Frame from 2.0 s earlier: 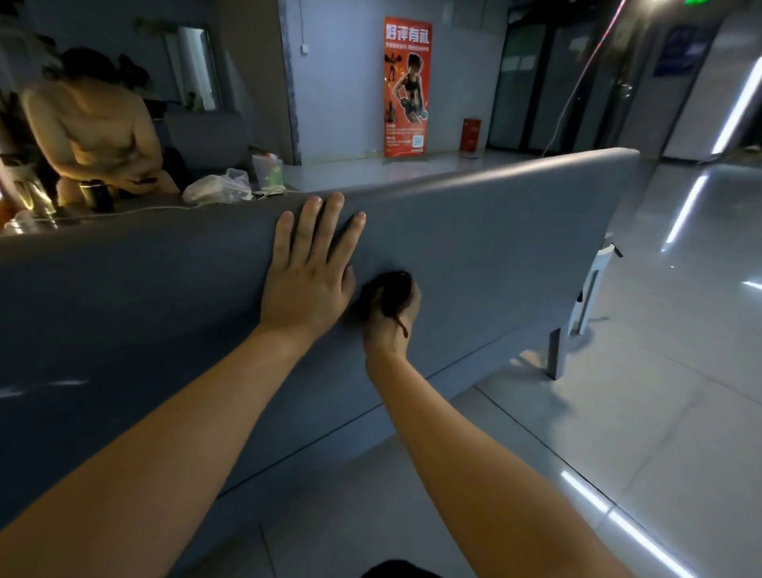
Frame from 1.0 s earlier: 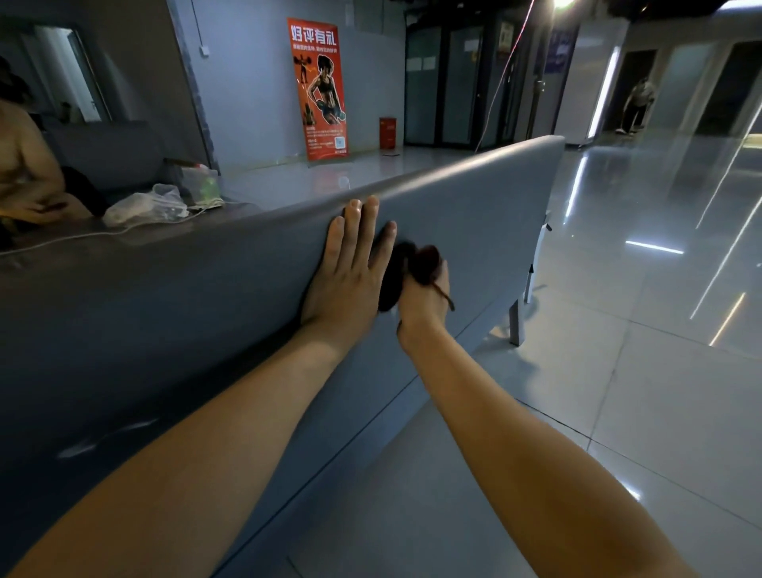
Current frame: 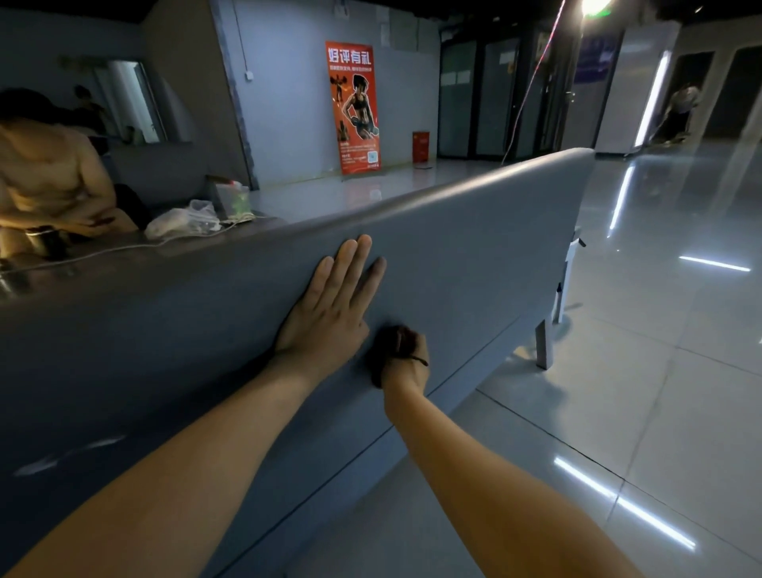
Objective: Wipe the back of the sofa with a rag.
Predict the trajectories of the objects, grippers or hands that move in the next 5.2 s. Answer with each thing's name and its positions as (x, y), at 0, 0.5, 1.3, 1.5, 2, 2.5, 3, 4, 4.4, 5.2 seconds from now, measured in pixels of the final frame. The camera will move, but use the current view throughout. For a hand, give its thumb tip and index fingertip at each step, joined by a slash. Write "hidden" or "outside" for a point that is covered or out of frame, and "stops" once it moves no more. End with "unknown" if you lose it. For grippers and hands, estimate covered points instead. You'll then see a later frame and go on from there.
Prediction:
dark brown rag: (391, 348) (391, 303) (389, 344) (393, 371) (387, 357) (386, 310) (393, 282) (387, 375) (419, 375) (378, 409)
left hand: (358, 308)/(378, 253) (359, 338)/(367, 283) (358, 357)/(361, 307) (352, 356)/(360, 307) (356, 357)/(359, 307) (357, 359)/(358, 308) (359, 363)/(360, 312) (358, 405)/(361, 356) (352, 412)/(362, 364) (327, 447)/(339, 401)
right hand: (397, 338)/(392, 330) (391, 310)/(396, 292) (392, 357)/(390, 332) (400, 368)/(395, 354) (392, 364)/(389, 343) (386, 324)/(385, 302) (391, 285)/(394, 269) (389, 392)/(384, 371) (418, 396)/(414, 371) (380, 424)/(373, 405)

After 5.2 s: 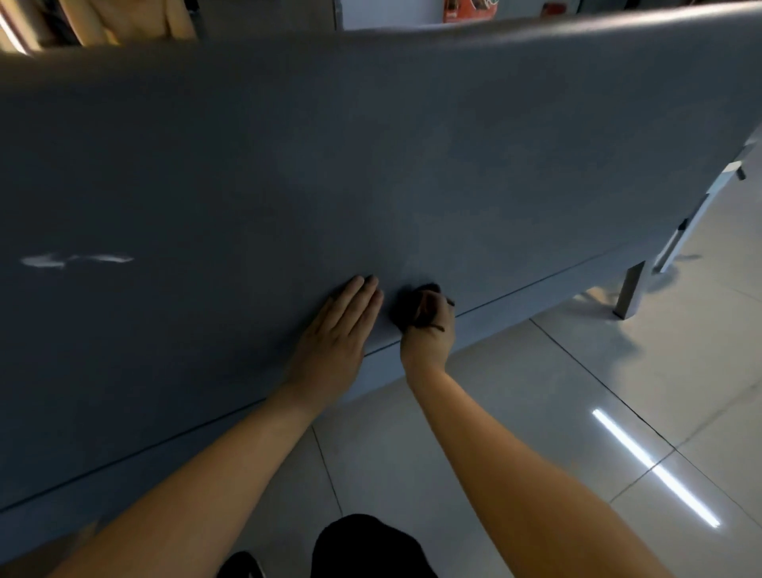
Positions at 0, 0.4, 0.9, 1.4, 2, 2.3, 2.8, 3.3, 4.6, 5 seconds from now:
dark brown rag: (416, 306) (402, 322) (373, 372) (405, 348) (408, 272) (397, 273) (400, 233) (392, 281) (351, 293) (369, 265)
left hand: (353, 327)/(372, 285) (335, 354)/(358, 302) (352, 347)/(364, 300) (351, 347)/(365, 300) (351, 324)/(364, 275) (351, 325)/(357, 276) (347, 329)/(356, 277) (374, 334)/(369, 276) (333, 308)/(344, 294) (343, 279)/(364, 267)
right hand: (414, 321)/(411, 301) (405, 338)/(400, 316) (372, 385)/(374, 369) (400, 356)/(412, 343) (401, 259)/(409, 256) (396, 278)/(402, 270) (402, 228)/(413, 214) (374, 272)/(381, 269) (396, 270)/(385, 271) (389, 308)/(388, 303)

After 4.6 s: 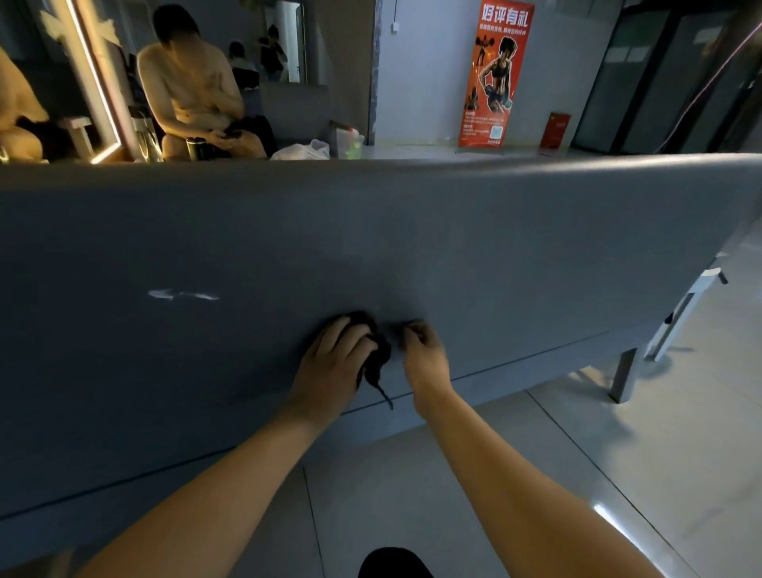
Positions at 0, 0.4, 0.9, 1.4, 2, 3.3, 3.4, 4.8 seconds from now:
dark brown rag: (370, 346) (388, 323) (367, 359) (361, 389) (361, 404) (326, 248) (315, 242) (165, 305)
left hand: (353, 357)/(365, 346) (365, 333)/(384, 325) (353, 374)/(370, 365) (347, 411)/(360, 396) (349, 420)/(353, 390) (260, 263)/(276, 199) (269, 265)/(280, 201) (139, 318)/(107, 248)
right hand: (410, 331)/(401, 330) (399, 363)/(398, 358) (388, 383)/(384, 376) (382, 384)/(383, 380) (375, 401)/(372, 397) (348, 222)/(354, 210) (335, 208)/(342, 198) (168, 307)/(160, 279)

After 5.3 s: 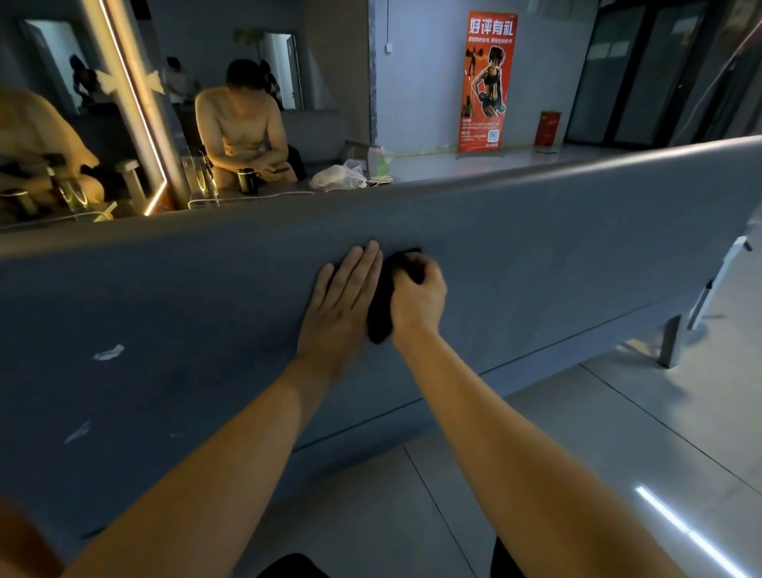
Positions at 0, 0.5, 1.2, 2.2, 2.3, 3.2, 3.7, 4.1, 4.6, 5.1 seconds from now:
dark brown rag: (389, 290) (428, 280) (379, 290) (375, 299) (371, 305) (422, 310) (446, 287) (443, 367) (449, 359) (463, 374)
left hand: (362, 305)/(370, 249) (358, 306)/(362, 255) (357, 310)/(360, 259) (356, 312)/(357, 261) (359, 313)/(356, 260) (366, 315)/(369, 260) (410, 332)/(422, 285) (404, 367)/(417, 319) (420, 399)/(424, 359) (423, 400)/(430, 358)
right hand: (398, 270)/(400, 256) (437, 263)/(444, 254) (375, 288)/(372, 277) (383, 272)/(384, 263) (369, 286)/(367, 271) (449, 285)/(448, 276) (453, 283)/(460, 267) (462, 359)/(461, 348) (450, 366)/(448, 351) (464, 386)/(465, 367)

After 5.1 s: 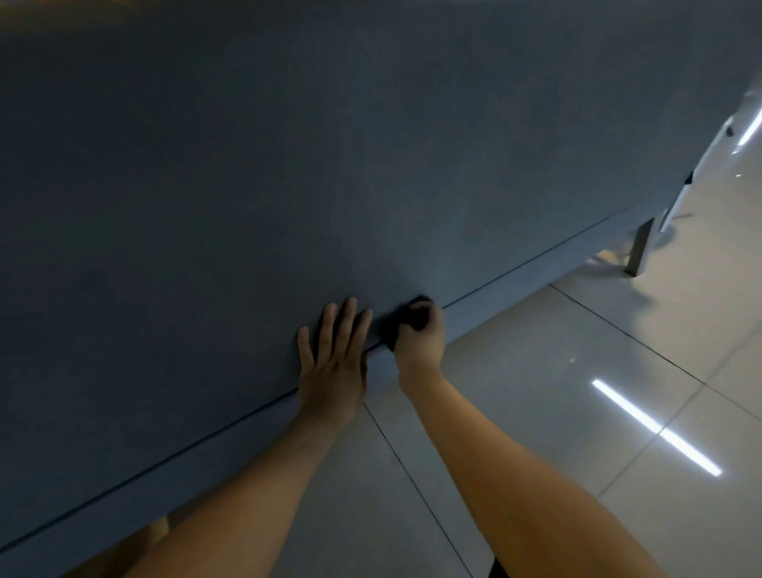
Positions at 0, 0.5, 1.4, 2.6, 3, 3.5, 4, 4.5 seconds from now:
dark brown rag: (405, 321) (430, 292) (348, 342) (208, 384) (110, 183) (261, 214) (294, 293) (273, 367)
left hand: (356, 358)/(358, 306) (352, 357)/(359, 308) (311, 400)/(300, 344) (213, 366)/(198, 347) (164, 200)/(131, 166) (285, 241)/(283, 209) (316, 309)/(314, 285) (295, 380)/(294, 363)
right hand: (407, 334)/(406, 311) (426, 304)/(432, 278) (350, 340)/(339, 323) (203, 351)/(183, 351) (323, 246)/(310, 275) (327, 255)/(311, 276) (354, 289)/(344, 312) (363, 316)/(356, 329)

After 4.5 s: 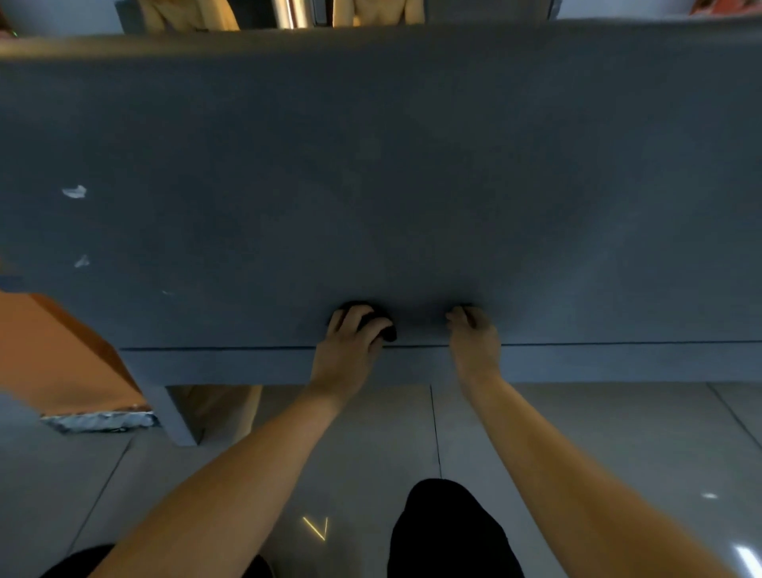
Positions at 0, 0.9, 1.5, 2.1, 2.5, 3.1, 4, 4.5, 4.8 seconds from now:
dark brown rag: (368, 319) (337, 327) (182, 353) (130, 345) (96, 291) (119, 302) (111, 278) (100, 252) (119, 289)
left hand: (379, 338)/(384, 323) (346, 359)/(350, 345) (192, 352)/(194, 338) (140, 342)/(120, 340) (111, 290)/(78, 280) (151, 317)/(107, 288) (133, 306)/(117, 269) (126, 277)/(105, 242) (135, 310)/(120, 278)
right hand: (455, 313)/(446, 321) (387, 321)/(378, 332) (246, 338)/(238, 334) (207, 333)/(194, 324) (194, 317)/(184, 312) (177, 302)/(162, 299) (187, 303)/(174, 299) (196, 313)/(182, 316) (193, 318)/(181, 312)

